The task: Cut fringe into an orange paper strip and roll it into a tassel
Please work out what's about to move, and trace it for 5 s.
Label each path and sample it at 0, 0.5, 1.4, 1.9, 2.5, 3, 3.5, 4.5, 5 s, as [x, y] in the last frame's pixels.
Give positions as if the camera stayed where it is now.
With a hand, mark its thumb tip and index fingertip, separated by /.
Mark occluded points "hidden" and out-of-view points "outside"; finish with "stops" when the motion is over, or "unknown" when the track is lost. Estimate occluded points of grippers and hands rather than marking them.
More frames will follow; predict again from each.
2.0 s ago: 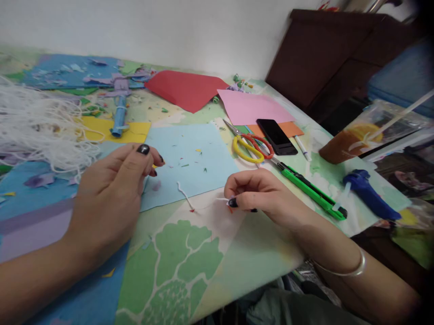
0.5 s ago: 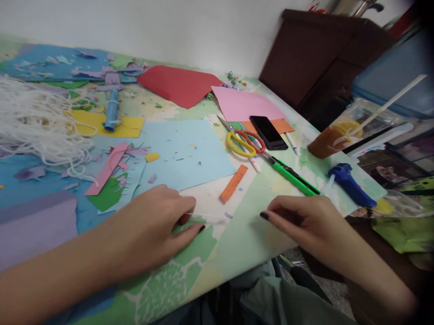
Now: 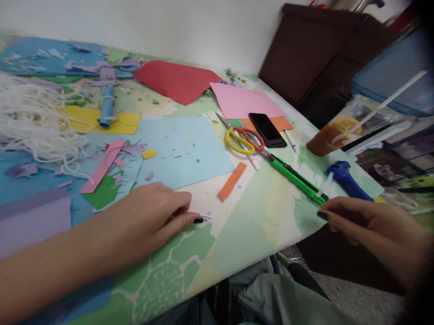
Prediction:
short white string: [197, 215] [194, 216] [215, 226] [213, 224] [211, 221] [210, 220] [210, 223] [189, 218] [204, 218]
blue hot glue gun: [346, 179] [346, 179] [346, 179] [346, 179] [346, 179] [346, 179] [346, 179] [343, 175] [331, 194]
left hand: [195, 214]/[173, 227] [193, 217]/[196, 212] [203, 228]/[207, 240] [196, 233]/[203, 241] [196, 223]/[205, 231] [199, 225]/[206, 233] [197, 227]/[201, 233] [172, 220]/[163, 242] unknown

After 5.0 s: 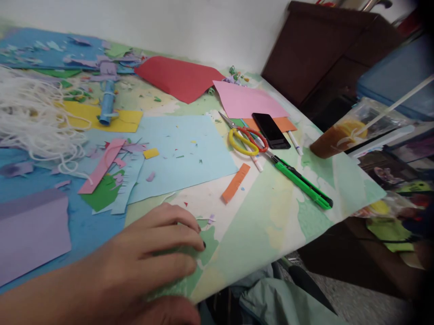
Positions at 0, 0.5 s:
blue hot glue gun: [335, 197] [317, 225]

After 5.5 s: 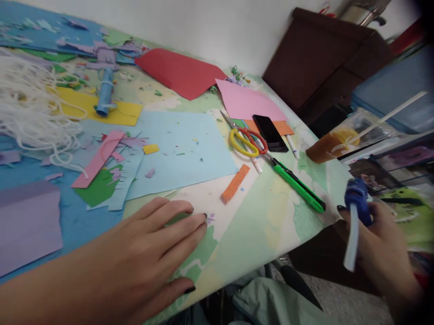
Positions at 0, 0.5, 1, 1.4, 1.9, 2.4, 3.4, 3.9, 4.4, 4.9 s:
fringed orange paper strip: [235, 183] [235, 183] [232, 186] [233, 186] [239, 194] [228, 201] [222, 210] stops

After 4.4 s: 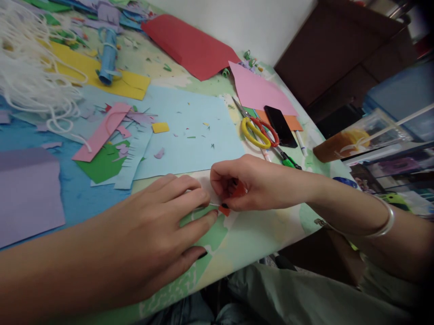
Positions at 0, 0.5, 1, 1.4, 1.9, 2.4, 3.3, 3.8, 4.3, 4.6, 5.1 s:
fringed orange paper strip: [231, 199] [231, 199] [232, 198] [232, 197] [232, 198] [232, 198] [232, 197] [232, 198] [232, 196] [234, 197] [238, 191]
right hand: [230, 203]/[223, 200] [229, 204]/[223, 199] [233, 200]/[222, 196] [230, 199]/[222, 196] [231, 201]/[223, 197] [231, 201]/[222, 198] [228, 197]/[227, 193] [227, 186]/[229, 186] [228, 207]/[226, 204] [232, 206]/[224, 202] [233, 199]/[221, 201]

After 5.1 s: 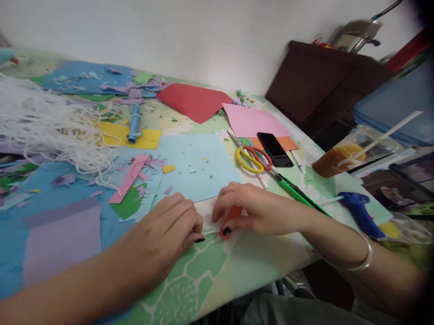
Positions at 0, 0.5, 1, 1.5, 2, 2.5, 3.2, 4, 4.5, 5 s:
short white string: [210, 233] [214, 238] [218, 241] [225, 235] [195, 188] [198, 193] [190, 212] [188, 194] stops
fringed orange paper strip: [231, 218] [226, 227] [232, 227] [220, 205] [203, 176] [199, 187] [193, 201] [210, 175] [196, 176] [195, 176]
left hand: [196, 225]/[196, 241] [204, 239]/[201, 251] [208, 243]/[204, 255] [214, 261]/[219, 246] [185, 184]/[193, 185] [192, 179]/[199, 180] [184, 195]/[190, 202] [191, 158]/[194, 168] [185, 169]/[195, 175] [186, 169]/[190, 173]
right hand: [227, 225]/[217, 228] [226, 228]/[222, 237] [229, 224]/[228, 239] [244, 227]/[240, 242] [202, 181]/[207, 182] [208, 180]/[204, 181] [202, 198]/[197, 203] [201, 165]/[199, 170] [202, 175]/[195, 177] [199, 174]/[195, 176]

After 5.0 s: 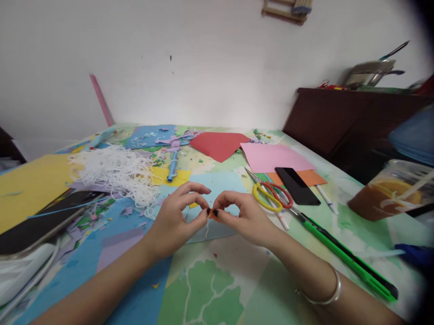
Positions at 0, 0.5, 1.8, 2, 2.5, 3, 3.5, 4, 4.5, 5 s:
fringed orange paper strip: [212, 215] [213, 217] [222, 210] [223, 208] [228, 212] [230, 209] [232, 209] [229, 208] stops
left hand: [206, 208]/[209, 212] [209, 209]/[211, 216] [212, 213]/[219, 210] [211, 211]/[218, 208] [208, 207]/[214, 205] [209, 208]/[213, 210] [208, 207]/[212, 207] [210, 207]/[213, 209] [210, 207]/[210, 209] [208, 209]/[212, 211]
right hand: [216, 213]/[213, 215] [215, 214]/[215, 214] [220, 206]/[221, 208] [222, 207]/[219, 209] [225, 214]/[215, 213] [225, 211]/[218, 212] [222, 211]/[218, 214] stops

